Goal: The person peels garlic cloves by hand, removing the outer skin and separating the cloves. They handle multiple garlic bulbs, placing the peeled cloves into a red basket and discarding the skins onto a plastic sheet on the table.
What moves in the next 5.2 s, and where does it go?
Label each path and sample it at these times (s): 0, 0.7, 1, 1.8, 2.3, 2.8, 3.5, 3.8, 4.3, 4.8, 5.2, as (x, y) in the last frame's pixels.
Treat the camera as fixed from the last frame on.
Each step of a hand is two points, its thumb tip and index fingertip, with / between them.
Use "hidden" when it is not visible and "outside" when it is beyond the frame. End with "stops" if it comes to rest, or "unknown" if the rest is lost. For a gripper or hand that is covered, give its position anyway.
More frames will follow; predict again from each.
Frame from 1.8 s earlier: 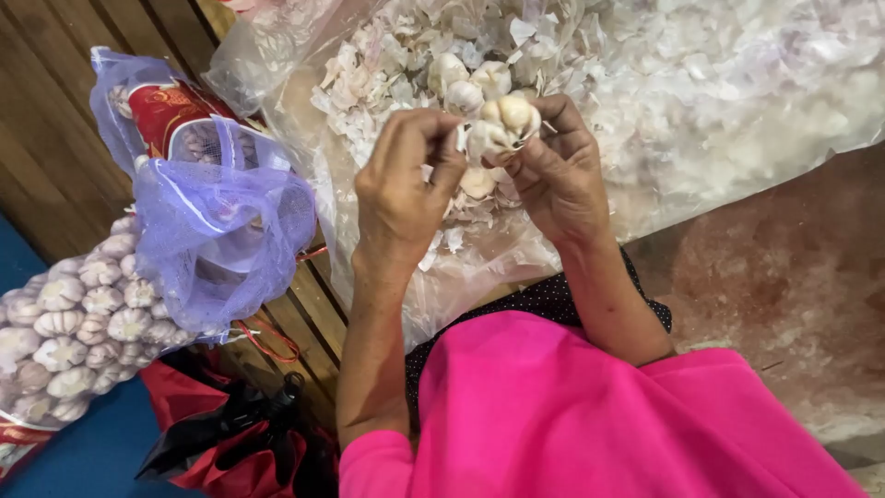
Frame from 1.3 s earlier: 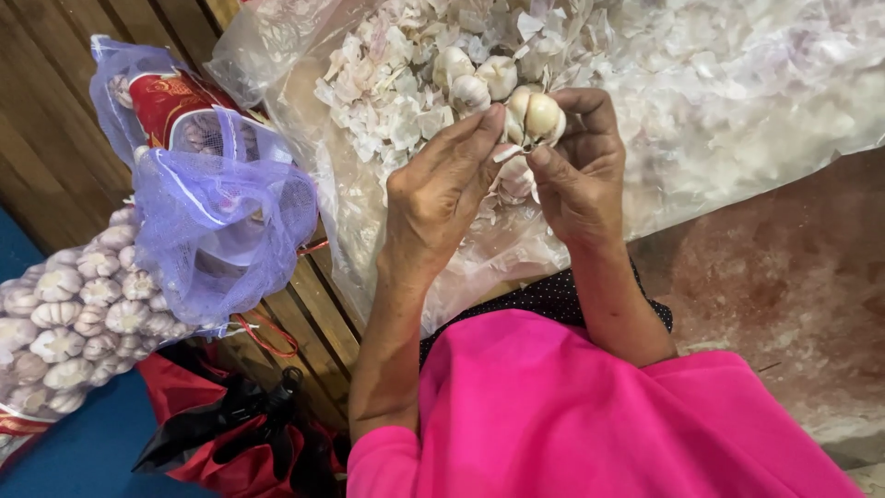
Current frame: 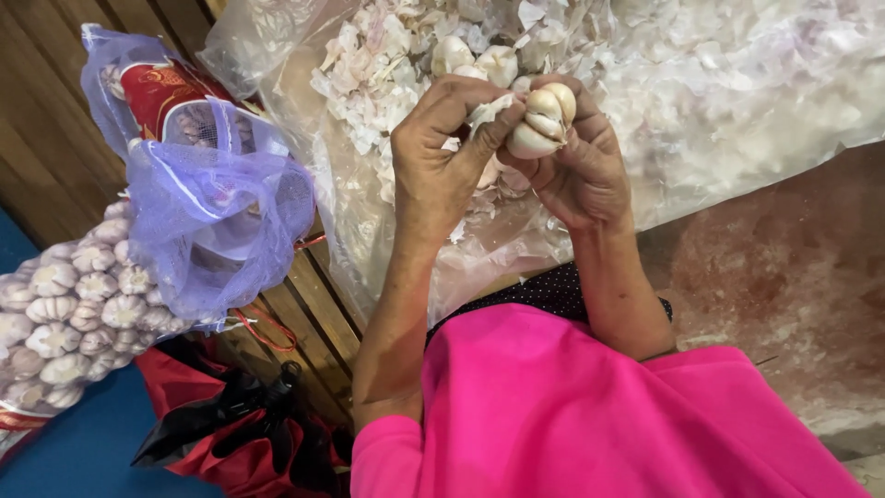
garlic bulb: (542, 119) (537, 100) (547, 105) (547, 141) (538, 149) (531, 140) (541, 128) (541, 133) (537, 133) (520, 136) (526, 122)
left hand: (515, 112)/(510, 102) (498, 109)/(480, 81) (526, 138)/(519, 115) (513, 172)/(494, 187) (533, 190)/(516, 117) (467, 117)/(452, 138) (504, 135)/(488, 166) (483, 126)/(483, 133) (508, 144)/(504, 111) (475, 118)/(455, 140) (508, 148)/(514, 118)
right hand: (564, 138)/(542, 82) (564, 96)/(553, 73) (538, 125)/(560, 92) (541, 156)/(561, 114) (570, 157)/(555, 106) (570, 139)/(536, 106) (548, 148)/(559, 106) (577, 134)/(552, 102) (572, 116)/(533, 109) (557, 133)/(525, 105) (537, 132)/(535, 101)

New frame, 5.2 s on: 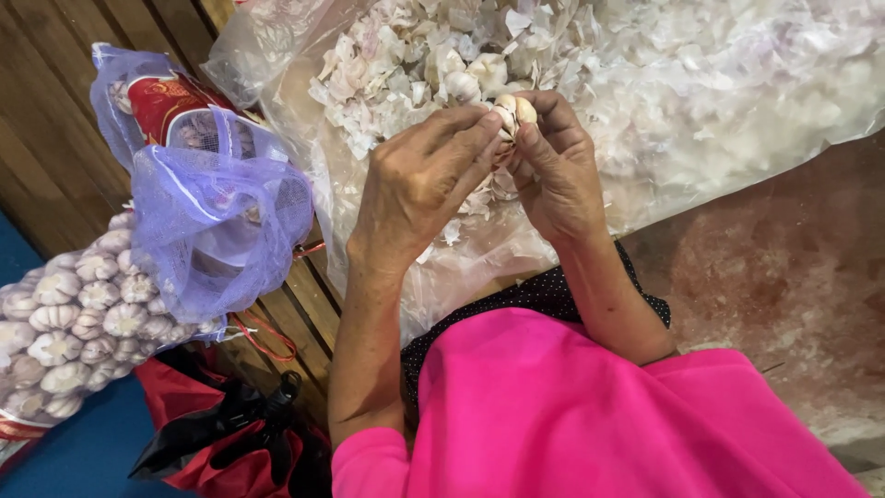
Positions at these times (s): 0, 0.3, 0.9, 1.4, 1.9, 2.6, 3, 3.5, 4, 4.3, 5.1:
garlic bulb: (510, 120) (516, 124) (518, 134) (515, 135) (520, 132) (520, 136) (537, 147) (549, 162) (538, 164) (536, 163) (520, 140)
left hand: (495, 144)/(498, 115) (501, 144)/(498, 122) (488, 128)/(487, 124) (482, 154)/(477, 125) (457, 129)/(446, 121) (506, 128)/(487, 126) (525, 189)/(495, 115) (535, 180)/(517, 155) (551, 200)/(515, 155) (531, 190)/(520, 144) (507, 166)/(494, 131)
right hand: (521, 130)/(519, 103) (530, 132)/(525, 104) (542, 137)/(532, 98) (538, 143)/(528, 95) (548, 133)/(536, 95) (535, 148)/(535, 104) (565, 163)/(569, 120) (537, 192)/(565, 142) (591, 133)/(537, 139) (573, 164)/(533, 139) (562, 109)/(509, 122)

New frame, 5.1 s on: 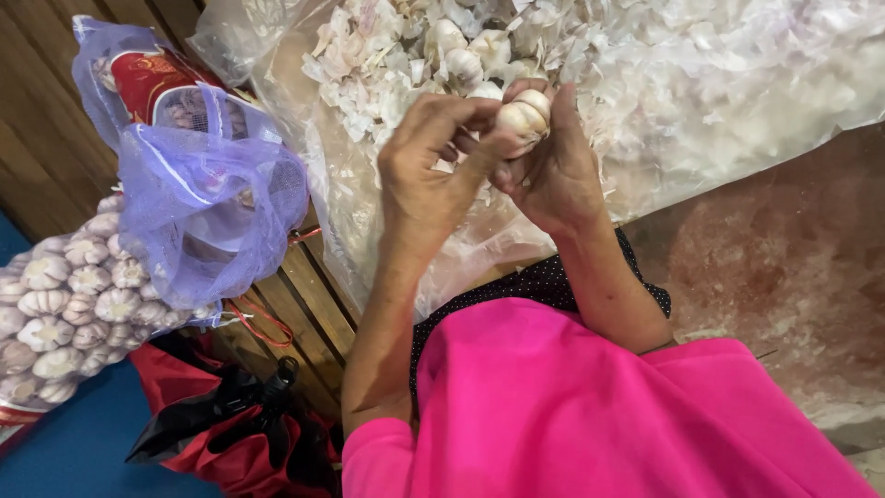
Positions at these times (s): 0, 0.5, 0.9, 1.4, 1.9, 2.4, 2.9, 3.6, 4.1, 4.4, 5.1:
garlic bulb: (524, 120) (526, 123) (536, 114) (528, 119) (538, 117) (540, 115) (542, 119) (545, 123) (538, 128) (512, 130) (495, 157)
left hand: (510, 147)/(497, 110) (469, 119)/(455, 131) (527, 129)/(508, 92) (451, 96)/(445, 119) (508, 138)/(503, 96) (492, 128)/(505, 110) (514, 129)/(504, 120) (527, 134)/(518, 111) (552, 175)/(513, 101) (545, 148)/(509, 108) (516, 202)/(476, 132)
right hand: (569, 87)/(512, 101) (571, 89)/(513, 104) (580, 112)/(536, 96) (577, 90)/(517, 96) (553, 127)/(549, 94) (576, 110)/(545, 88) (541, 134)/(559, 98) (589, 107)/(534, 99) (589, 76)/(521, 95) (549, 111)/(485, 105) (543, 122)/(468, 111)

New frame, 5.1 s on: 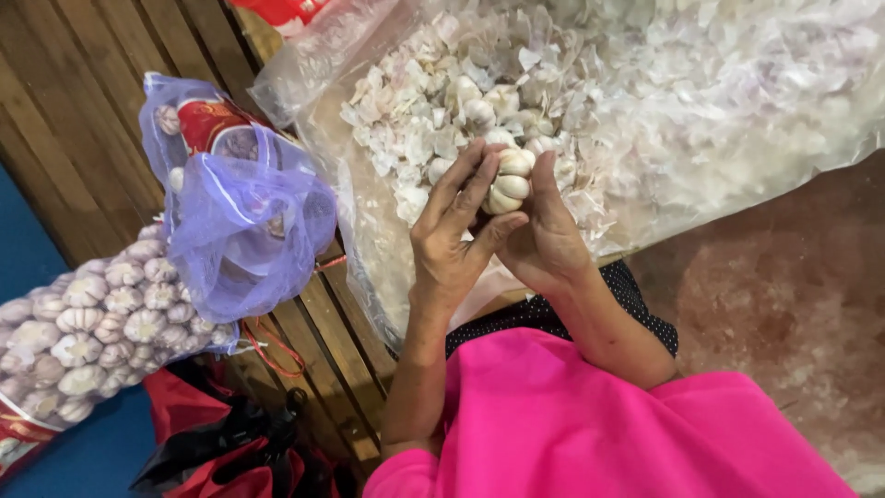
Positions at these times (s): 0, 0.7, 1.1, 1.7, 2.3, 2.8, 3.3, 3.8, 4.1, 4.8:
garlic bulb: (507, 180) (507, 185) (504, 173) (494, 204) (437, 222) (416, 224) (427, 219) stops
left hand: (526, 215)/(492, 155) (437, 167)/(440, 170) (534, 213)/(488, 143) (518, 241)/(484, 172) (384, 204)/(430, 177) (373, 208)/(416, 190) (400, 201)/(435, 179) (412, 193)/(433, 176) (374, 196)/(427, 184) (385, 194)/(426, 171)
right hand: (548, 154)/(483, 145) (534, 153)/(471, 165) (536, 152)/(490, 155) (517, 179)/(490, 179) (460, 197)/(449, 212) (436, 233)/(428, 226) (442, 222)/(438, 222) (444, 202)/(434, 208) (479, 187)/(476, 182) (442, 241)/(439, 223)

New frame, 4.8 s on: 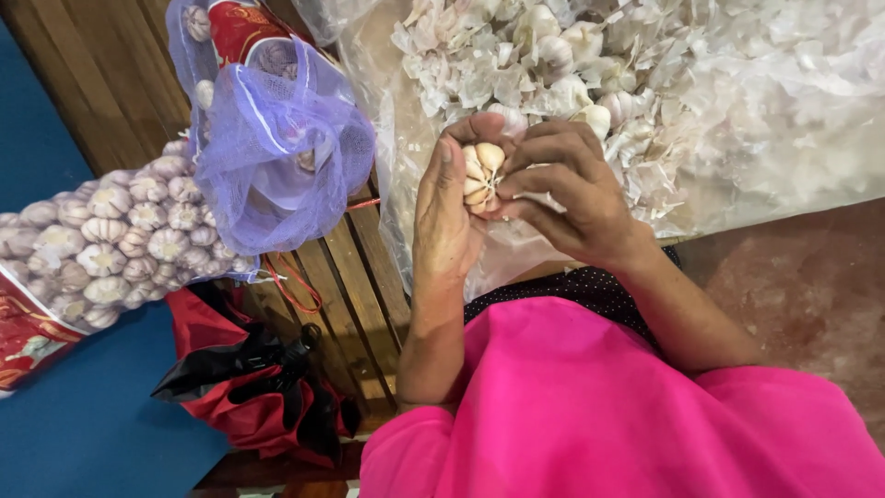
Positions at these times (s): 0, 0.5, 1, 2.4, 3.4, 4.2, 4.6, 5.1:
garlic bulb: (481, 177) (485, 165) (481, 155) (487, 181) (464, 170) (460, 183) stops
left hand: (442, 142)/(490, 121) (463, 142)/(490, 111) (465, 131)/(486, 102) (453, 151)/(503, 132) (438, 180)/(474, 137) (411, 186)/(461, 150) (414, 204)/(459, 155) (428, 218)/(462, 171)
right hand: (501, 206)/(501, 185) (501, 187)/(509, 165) (491, 165)/(500, 162) (496, 190)/(507, 197) (478, 184)/(494, 176) (535, 125)/(535, 139) (491, 207)/(493, 193) (480, 198)/(492, 199)

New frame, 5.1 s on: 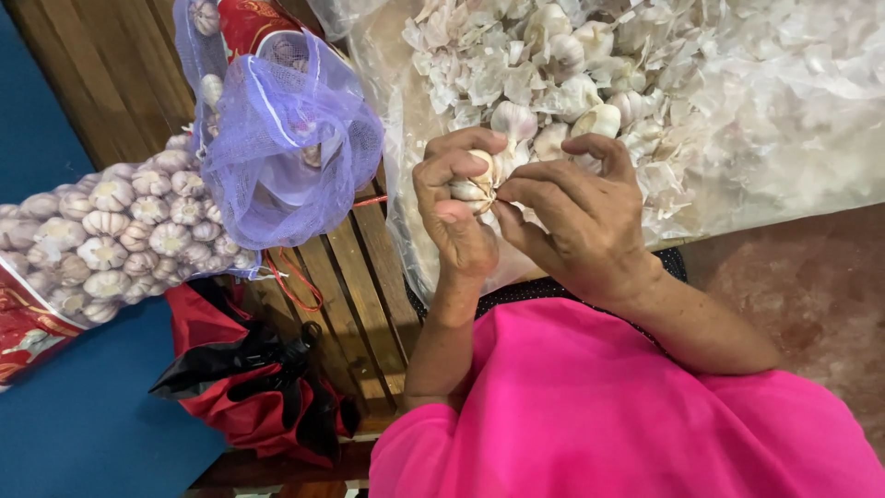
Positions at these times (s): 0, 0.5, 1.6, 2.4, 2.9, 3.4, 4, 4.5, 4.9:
garlic bulb: (476, 181) (474, 181) (364, 235) hidden hidden hidden hidden hidden hidden
scrap of papery garlic skin: hidden hidden hidden hidden hidden hidden (738, 234) (694, 310) (675, 369)
left hand: (444, 212)/(477, 166) (429, 188)/(464, 168) (333, 220)/(342, 207) (293, 143)/(280, 158) (475, 220)/(476, 179) (359, 248)/(371, 237) (395, 217)/(386, 194) (423, 280)/(467, 239) (410, 276)/(453, 240)
right hand: (494, 193)/(506, 195) (509, 184)/(506, 192) (607, 160)/(620, 171) (685, 148)/(693, 161) (595, 98)/(603, 95) (542, 81)/(540, 55) (763, 229)/(743, 222) (715, 283)/(718, 300) (653, 345)/(666, 360)

